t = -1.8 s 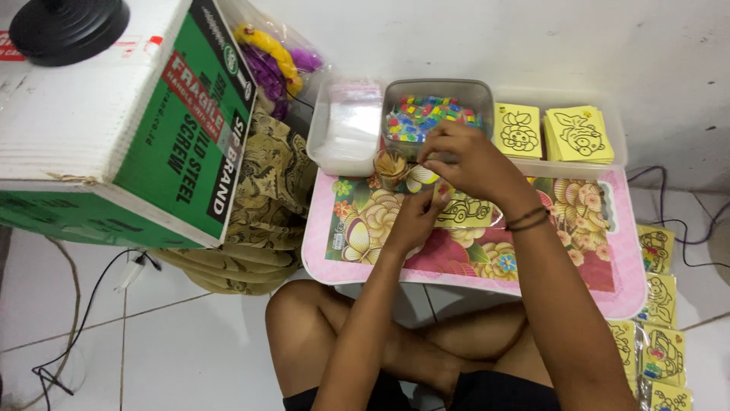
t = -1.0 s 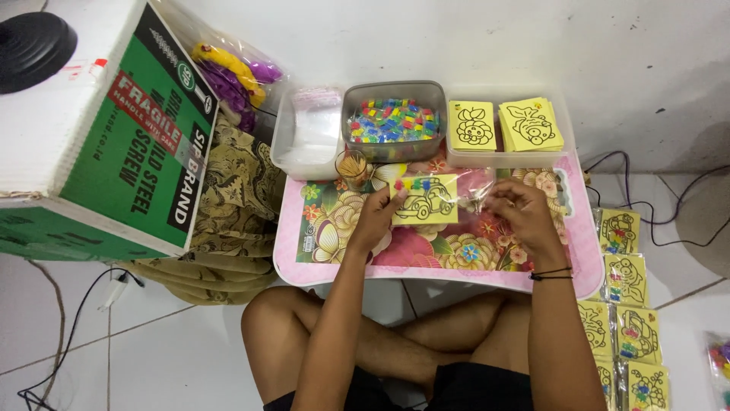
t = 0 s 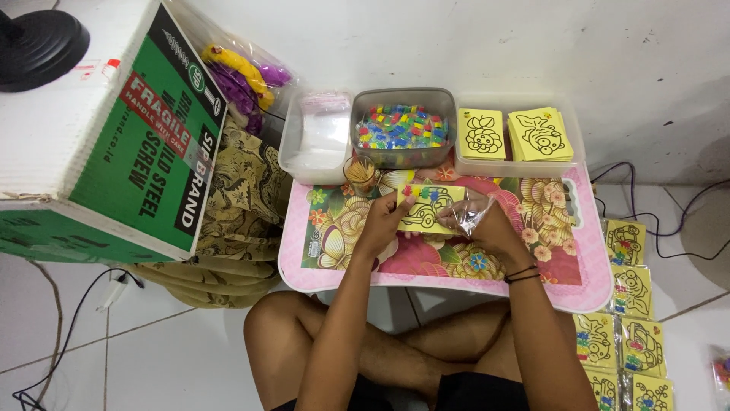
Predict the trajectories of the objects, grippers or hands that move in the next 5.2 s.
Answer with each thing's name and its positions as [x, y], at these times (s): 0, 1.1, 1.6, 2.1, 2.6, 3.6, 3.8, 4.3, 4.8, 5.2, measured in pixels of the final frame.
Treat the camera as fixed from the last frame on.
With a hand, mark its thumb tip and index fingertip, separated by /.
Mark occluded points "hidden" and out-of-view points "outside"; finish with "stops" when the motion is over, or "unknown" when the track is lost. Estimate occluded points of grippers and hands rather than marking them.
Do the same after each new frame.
yellow car picture card in clear sleeve: [430, 209] [425, 196] [457, 228] [448, 238] [440, 237] [446, 227] [448, 229] [442, 227] [455, 208] [455, 202]
left hand: [412, 197]/[417, 206] [402, 192]/[410, 198] [426, 210]/[430, 192] [423, 211]/[412, 182] [423, 215]/[426, 188] [423, 202]/[419, 179] [425, 212]/[425, 184] [415, 201]/[417, 181] [421, 203]/[422, 185] [426, 208]/[430, 195]
right hand: [441, 226]/[441, 217] [476, 204]/[496, 175] [483, 200]/[522, 171] [470, 208]/[488, 180] [461, 219]/[466, 196] [472, 205]/[471, 216] [472, 204]/[474, 217] [468, 214]/[482, 181] [483, 198]/[492, 181] [485, 198]/[494, 181]

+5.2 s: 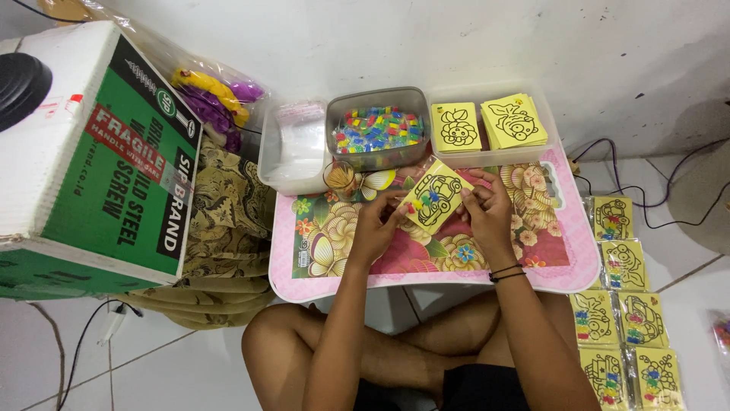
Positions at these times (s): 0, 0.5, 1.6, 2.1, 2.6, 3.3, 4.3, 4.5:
yellow car picture card in clear sleeve: [435, 198] [428, 192] [430, 214] [432, 219] [427, 217] [440, 204] [666, 222] [654, 248]
left hand: [406, 207]/[408, 193] [398, 198]/[402, 187] [398, 203]/[391, 177] [406, 211]/[395, 178] [403, 206]/[391, 176] [398, 204]/[397, 182] [411, 212]/[416, 201] [409, 210]/[415, 201]
right hand: [463, 191]/[471, 173] [455, 196]/[465, 174] [455, 196]/[458, 178] [455, 196]/[456, 184] [450, 206]/[456, 179] [461, 190]/[457, 186] [687, 230]/[702, 212] [676, 251]/[679, 236]

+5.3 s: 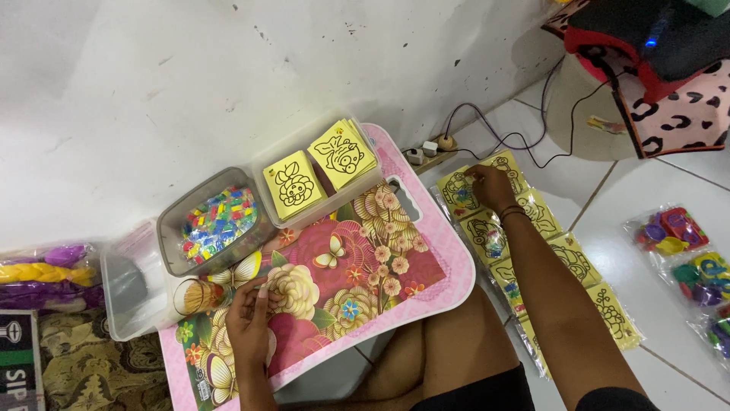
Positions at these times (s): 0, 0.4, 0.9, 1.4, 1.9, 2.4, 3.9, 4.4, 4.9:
yellow car picture card in clear sleeve: [462, 191] [458, 195] [458, 195] [403, 226] hidden hidden hidden hidden hidden
clear plastic sleeve: hidden hidden hidden hidden hidden [153, 268] [116, 292] [250, 308] [269, 298]
left hand: [263, 290]/[266, 280] [262, 290]/[266, 280] [263, 291]/[268, 280] [249, 300]/[246, 282] [244, 309]/[236, 289] [272, 284]/[282, 287] [266, 295]/[273, 285] [195, 310]/[244, 279] [255, 298]/[250, 282]
right hand: [480, 185]/[466, 173] [467, 200]/[452, 189] [474, 195]/[456, 182] [380, 156]/[357, 155] [138, 307]/[114, 302] [174, 284]/[170, 273] [126, 290]/[125, 288] [287, 304]/[272, 306] [303, 298]/[284, 284]

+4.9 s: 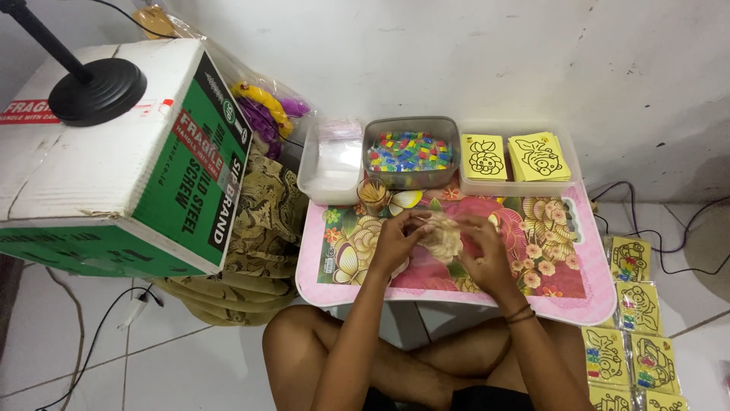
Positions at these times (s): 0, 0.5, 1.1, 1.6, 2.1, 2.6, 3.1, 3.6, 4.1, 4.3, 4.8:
yellow fish picture card: [540, 156] [540, 156] [540, 156] [540, 156] [540, 156] [540, 156] [537, 159] [537, 139] [520, 188] [519, 202] [497, 208]
left hand: [432, 228]/[432, 214] [427, 223]/[428, 205] [434, 226]/[435, 232] [434, 226]/[435, 230] [439, 232]/[433, 233] [432, 228]/[431, 229] [438, 230]/[433, 229] [437, 229]/[433, 227] [433, 230]/[432, 228] [436, 233]/[436, 232] [442, 236]/[441, 232]
right hand: [459, 251]/[454, 232] [453, 223]/[452, 218] [464, 217]/[466, 215] [467, 216]/[462, 222] [472, 209]/[467, 228] [491, 209]/[510, 193] [526, 182]/[538, 164] [567, 145]/[562, 142] [555, 198]/[545, 183] [533, 208]/[552, 196] [514, 219]/[529, 206]

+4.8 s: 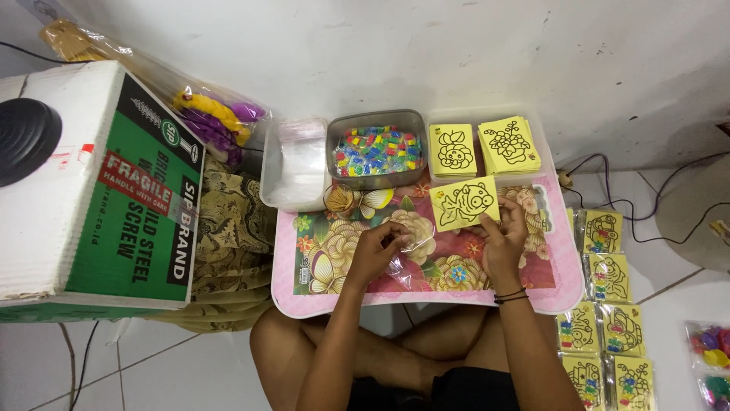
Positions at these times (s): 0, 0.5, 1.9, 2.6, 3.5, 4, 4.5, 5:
clear plastic sleeve: [413, 243] [416, 240] [426, 242] [421, 221] [402, 226] [406, 227] stops
yellow fish picture card: [465, 203] [461, 212] [418, 244] [411, 224] [396, 228] stops
strip of small colourful packets: hidden hidden hidden hidden hidden [405, 131] [475, 203] [448, 212]
left hand: [410, 239]/[410, 233] [408, 237]/[411, 233] [393, 227]/[404, 223] [394, 228]/[400, 225] [384, 233]/[388, 231] [386, 233]/[389, 232] [384, 234]/[385, 233] [389, 239]/[389, 239]
right hand: [482, 213]/[497, 198] [483, 216]/[494, 196] [444, 239]/[445, 222] [443, 223]/[448, 216] [374, 151]/[385, 150] [412, 128]/[408, 129] [492, 201]/[486, 195] [454, 209]/[448, 200]

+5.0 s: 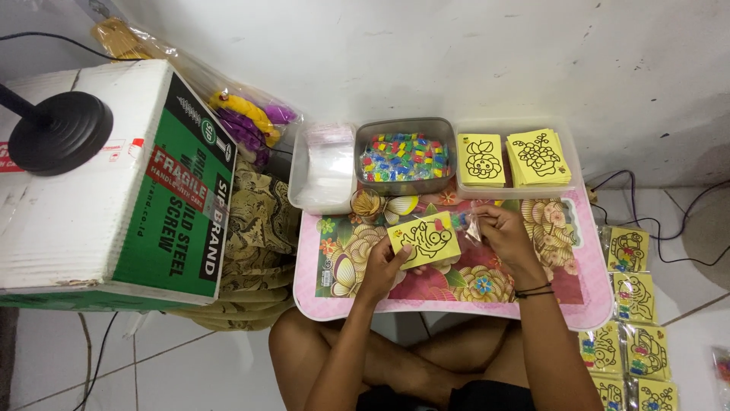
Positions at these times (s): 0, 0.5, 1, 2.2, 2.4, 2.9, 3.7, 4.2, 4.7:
clear plastic sleeve: [437, 236] [440, 244] [442, 254] [437, 239] [434, 230] [422, 246] [418, 248] [432, 237] [431, 241]
yellow fish picture card: [424, 240] [429, 246] [429, 255] [424, 240] [421, 233] [419, 246] stops
strip of small colourful packets: [472, 223] [437, 233] [424, 240] [408, 229] [403, 224] stops
left hand: [416, 247]/[416, 247] [416, 248]/[415, 251] [412, 246]/[415, 259] [402, 234]/[411, 239] [398, 233]/[408, 232] [401, 232]/[413, 237] [402, 235]/[410, 246] [397, 237]/[405, 245] [392, 235]/[405, 239]
right hand: [479, 220]/[473, 211] [448, 234]/[461, 196] [432, 228]/[445, 243] [454, 221]/[452, 189] [461, 196]/[454, 177] [380, 207]/[385, 204] [369, 215]/[376, 211] [537, 189]/[536, 193] [470, 237]/[468, 228]

